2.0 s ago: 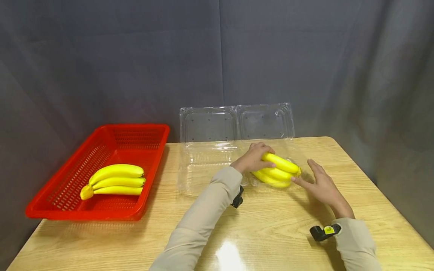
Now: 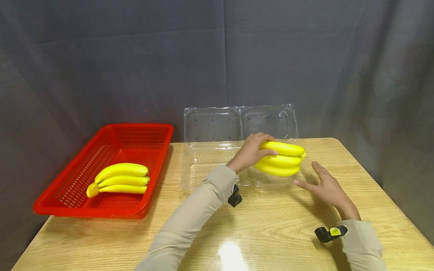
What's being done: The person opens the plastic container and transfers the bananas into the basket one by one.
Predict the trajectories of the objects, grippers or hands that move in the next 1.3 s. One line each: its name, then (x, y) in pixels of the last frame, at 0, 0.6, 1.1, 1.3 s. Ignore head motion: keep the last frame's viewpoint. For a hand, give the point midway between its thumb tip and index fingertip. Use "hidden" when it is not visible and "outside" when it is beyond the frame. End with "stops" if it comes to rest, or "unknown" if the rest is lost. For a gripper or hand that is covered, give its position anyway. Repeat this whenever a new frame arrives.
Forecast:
bunch of yellow bananas: (279, 159) (273, 158) (264, 157) (259, 157)
left hand: (274, 147) (269, 146) (261, 145) (258, 144)

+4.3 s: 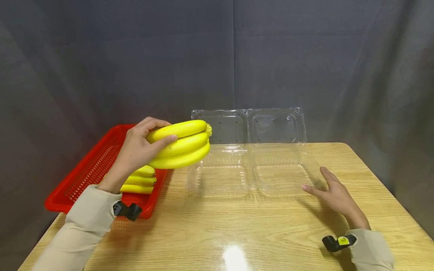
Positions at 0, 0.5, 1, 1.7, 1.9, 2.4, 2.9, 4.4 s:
bunch of yellow bananas: (179, 145) (160, 141) (145, 140) (136, 141) (135, 142) (136, 145) (140, 148) (146, 155)
left hand: (178, 134) (159, 130) (146, 130) (138, 131) (138, 132) (137, 135) (143, 138) (149, 146)

